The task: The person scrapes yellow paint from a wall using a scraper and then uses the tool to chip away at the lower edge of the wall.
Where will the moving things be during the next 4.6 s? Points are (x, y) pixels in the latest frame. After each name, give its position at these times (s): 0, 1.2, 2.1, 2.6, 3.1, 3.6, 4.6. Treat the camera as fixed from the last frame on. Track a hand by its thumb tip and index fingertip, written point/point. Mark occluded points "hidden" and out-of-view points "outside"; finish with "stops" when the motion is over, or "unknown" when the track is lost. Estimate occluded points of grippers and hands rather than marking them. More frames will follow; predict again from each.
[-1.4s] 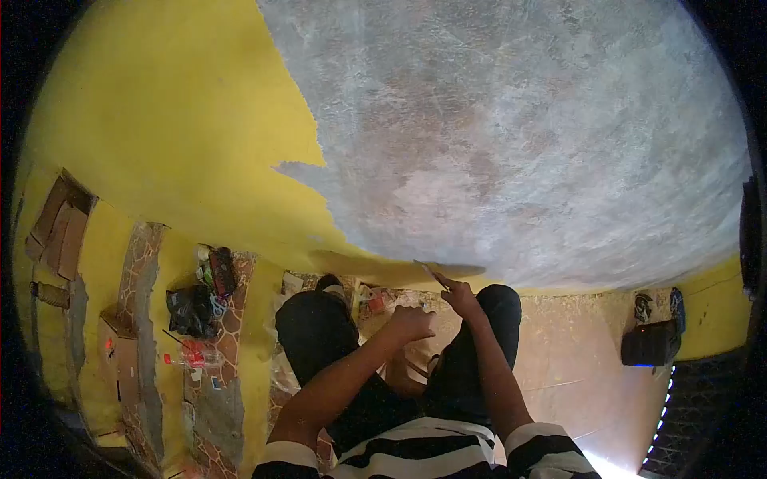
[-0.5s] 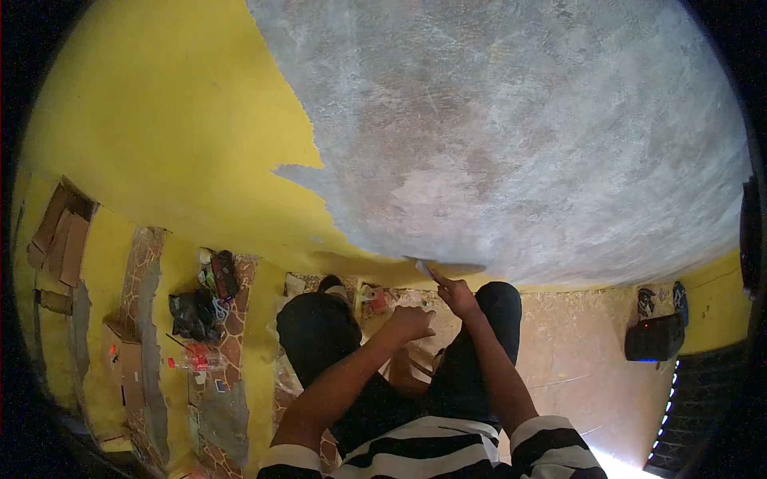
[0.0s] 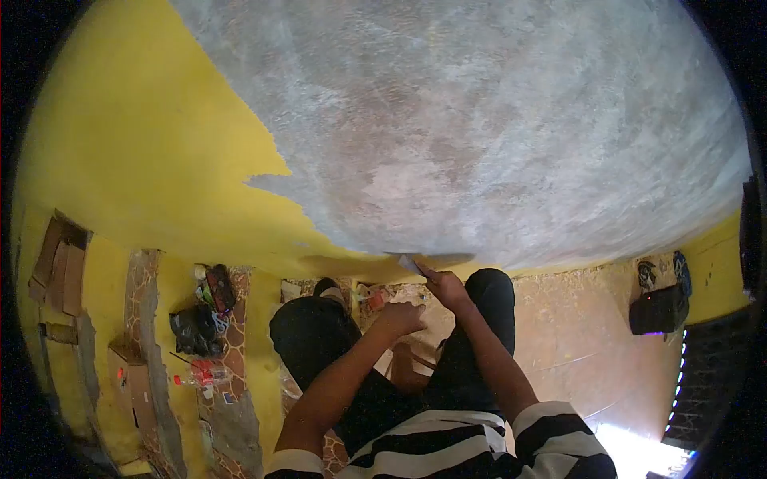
metal paint scraper: (417, 267) (428, 269) (488, 268) (446, 267) (442, 269) stops
left hand: (424, 326)/(417, 310) (421, 324)/(416, 306) (467, 326)/(462, 309) (442, 329)/(440, 310) (415, 330)/(410, 311) (424, 337)/(420, 317) (415, 332)/(408, 312)
right hand: (429, 282)/(419, 261) (438, 286)/(431, 262) (499, 285)/(496, 268) (447, 276)/(441, 264) stops

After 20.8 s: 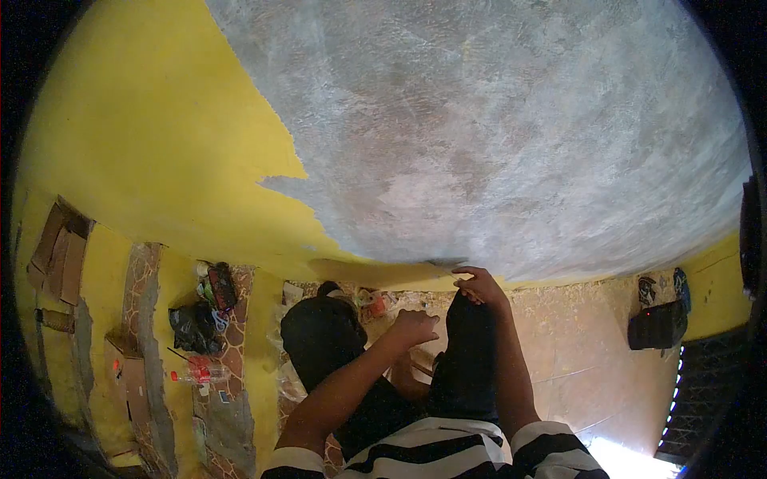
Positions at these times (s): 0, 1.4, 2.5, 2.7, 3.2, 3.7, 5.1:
metal paint scraper: (449, 272) (461, 276) (452, 277) (464, 276) (457, 279) (441, 273) (451, 287)
left hand: (437, 338)/(433, 321) (425, 336)/(421, 320) (424, 338)/(420, 324) (429, 338)/(426, 322) (429, 341)/(423, 325) (450, 276)/(443, 274) (462, 286)/(452, 281)
right hand: (457, 282)/(455, 274) (470, 284)/(468, 279) (458, 284)/(458, 276) (473, 283)/(472, 277) (461, 286)/(462, 279) (451, 283)/(450, 277) (447, 296)/(446, 286)

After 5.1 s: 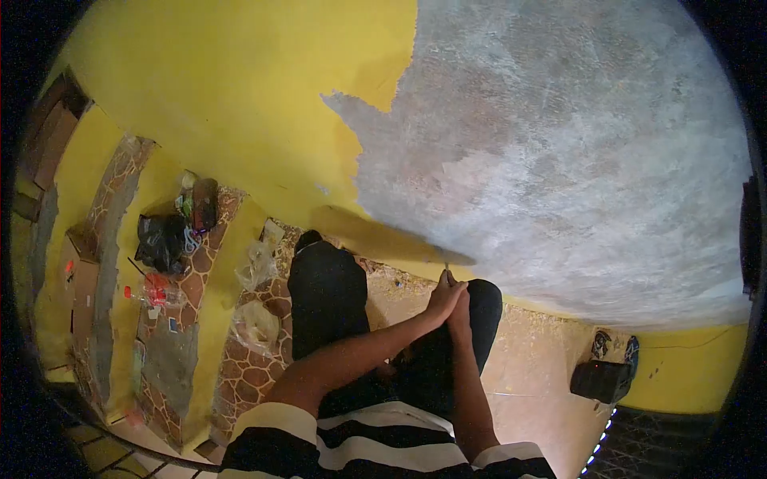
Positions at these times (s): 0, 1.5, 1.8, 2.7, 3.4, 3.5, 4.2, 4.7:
metal paint scraper: (449, 275) (439, 265) (436, 268) (442, 263) (442, 264) stops
left hand: (461, 279)/(449, 270) (453, 269)/(447, 266) (451, 271)/(447, 270) (450, 268)/(449, 262) (456, 272)/(449, 267) (455, 271)/(452, 268) (449, 271)/(446, 269) (447, 266)/(449, 267)

